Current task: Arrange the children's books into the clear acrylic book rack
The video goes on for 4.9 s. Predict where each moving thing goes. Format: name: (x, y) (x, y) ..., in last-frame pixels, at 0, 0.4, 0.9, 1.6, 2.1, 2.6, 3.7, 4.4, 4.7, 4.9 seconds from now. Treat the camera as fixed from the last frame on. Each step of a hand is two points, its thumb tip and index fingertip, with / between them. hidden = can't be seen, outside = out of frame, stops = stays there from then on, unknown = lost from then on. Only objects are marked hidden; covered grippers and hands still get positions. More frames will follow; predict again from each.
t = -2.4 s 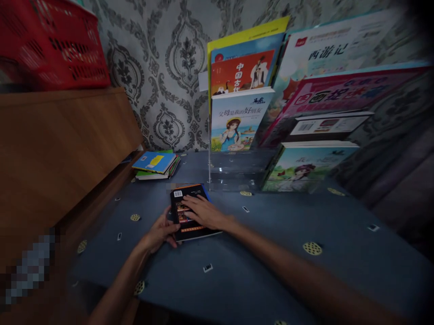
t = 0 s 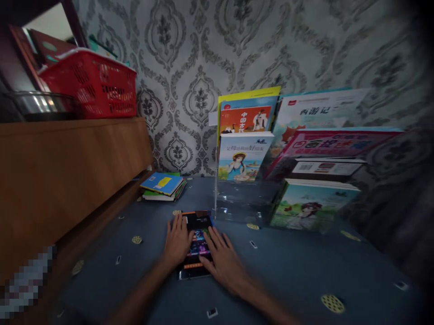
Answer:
animal kingdom book with lion cover: (196, 244) (193, 242) (193, 243) (198, 242) (196, 244) (198, 242) (195, 265) (191, 267) (203, 252) (214, 239)
left hand: (189, 231)/(184, 218) (195, 264)/(191, 241) (189, 251)/(190, 239) (204, 262)/(217, 254) (171, 254)/(180, 240) (175, 254)/(190, 240) (178, 243)/(178, 240) (177, 243)/(177, 236) (182, 235)/(179, 225) (197, 218)/(191, 205)
right hand: (198, 259)/(200, 235) (197, 258)/(200, 235) (205, 250)/(203, 236) (220, 232)/(217, 223) (213, 249)/(206, 244) (211, 248)/(206, 245) (182, 257)/(174, 243) (209, 283)/(210, 242) (228, 257)/(220, 235) (242, 237)/(237, 219)

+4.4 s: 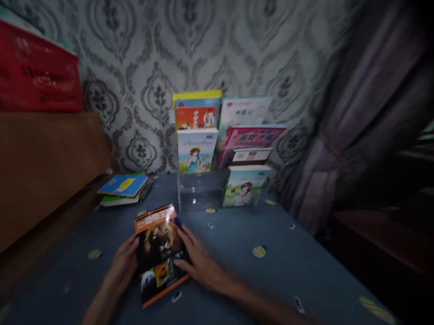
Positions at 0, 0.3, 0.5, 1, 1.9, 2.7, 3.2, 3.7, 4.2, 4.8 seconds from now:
animal kingdom book with lion cover: (160, 254) (169, 237) (177, 223) (205, 164) (217, 149) (210, 148) (232, 151) (246, 149) (248, 153) (248, 157)
left hand: (145, 236)/(145, 230) (148, 227)/(147, 219) (159, 208)/(156, 198) (192, 162)/(196, 160) (201, 151)/(206, 153) (196, 151)/(201, 149) (217, 151)/(221, 151) (231, 148)/(233, 150) (232, 155)/(235, 155) (231, 165)/(231, 166)
right hand: (176, 261)/(176, 228) (191, 236)/(184, 219) (200, 216)/(195, 202) (220, 167)/(220, 156) (232, 151)/(228, 144) (247, 149)/(245, 147) (250, 150)/(248, 150) (261, 151)/(259, 150) (263, 157)/(262, 157) (266, 161)/(258, 160)

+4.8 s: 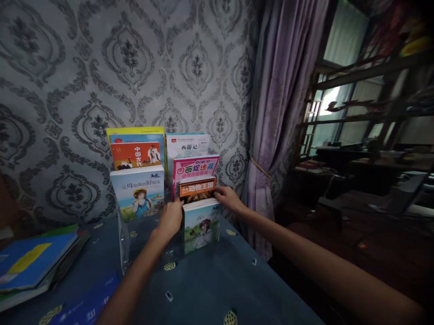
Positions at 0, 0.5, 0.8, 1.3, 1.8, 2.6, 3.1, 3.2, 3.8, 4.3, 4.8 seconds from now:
animal kingdom book with lion cover: (198, 191) (197, 191) (197, 191) (197, 192) (196, 191) (198, 190) (200, 191) (201, 192) (199, 192) (199, 193) (162, 210)
left hand: (181, 203)/(182, 204) (176, 208)/(178, 204) (178, 205)/(179, 206) (181, 204)/(179, 204) (180, 202)/(180, 204) (178, 212)/(183, 208) (177, 213)/(182, 210) (177, 213)/(182, 211) (177, 212)/(182, 208) (181, 207)/(184, 209) (146, 215)/(144, 221)

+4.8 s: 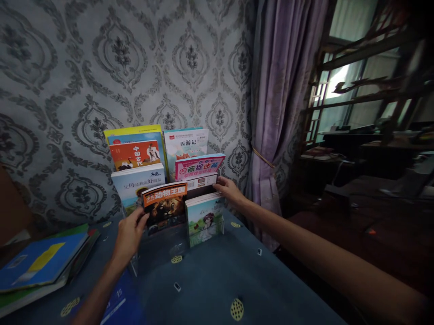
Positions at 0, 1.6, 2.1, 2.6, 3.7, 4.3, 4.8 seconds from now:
animal kingdom book with lion cover: (165, 208) hidden hidden hidden (146, 212) stops
right hand: (213, 186)/(209, 181) (213, 192)/(208, 182) (214, 193)/(209, 187) (214, 191)/(211, 184) (165, 223)/(168, 201) (167, 222)/(163, 206) (167, 221)/(165, 205)

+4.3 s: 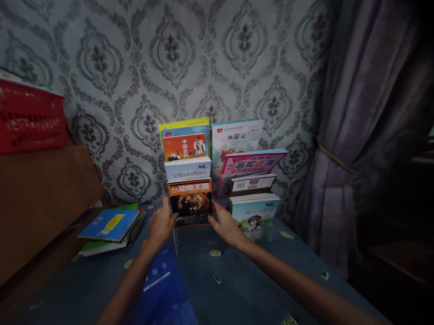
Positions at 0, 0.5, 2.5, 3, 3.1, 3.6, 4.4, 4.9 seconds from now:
blue book with yellow heart: (110, 224) (110, 224) (107, 227) (107, 227) (107, 227) (107, 250) outside outside
left hand: (174, 213)/(171, 205) (175, 213)/(170, 203) (119, 246)/(117, 232) (114, 244)/(114, 239) (114, 244)/(114, 239) (105, 284)/(113, 265) outside outside/(104, 305)

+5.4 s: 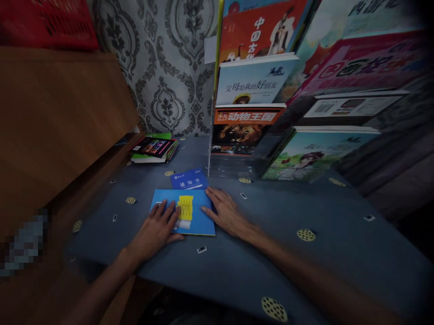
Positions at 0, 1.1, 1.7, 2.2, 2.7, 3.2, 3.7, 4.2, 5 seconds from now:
blue book with yellow heart: (183, 211) (197, 215) (196, 217) (195, 214) (194, 216) (193, 211) (204, 200) (208, 194) (209, 189)
left hand: (183, 238)/(181, 210) (170, 202)/(169, 205) (204, 198)/(204, 185) (224, 264)/(225, 225) (175, 206)/(172, 194) (170, 194)/(180, 196) (178, 180)/(191, 183) (192, 184)/(193, 187) (188, 183)/(187, 188)
right hand: (201, 207)/(202, 191) (210, 204)/(212, 207) (211, 203)/(212, 208) (211, 202)/(214, 207) (204, 215)/(209, 208) (209, 204)/(206, 200) (224, 194)/(217, 188) (230, 201)/(226, 184) (233, 197)/(228, 180)

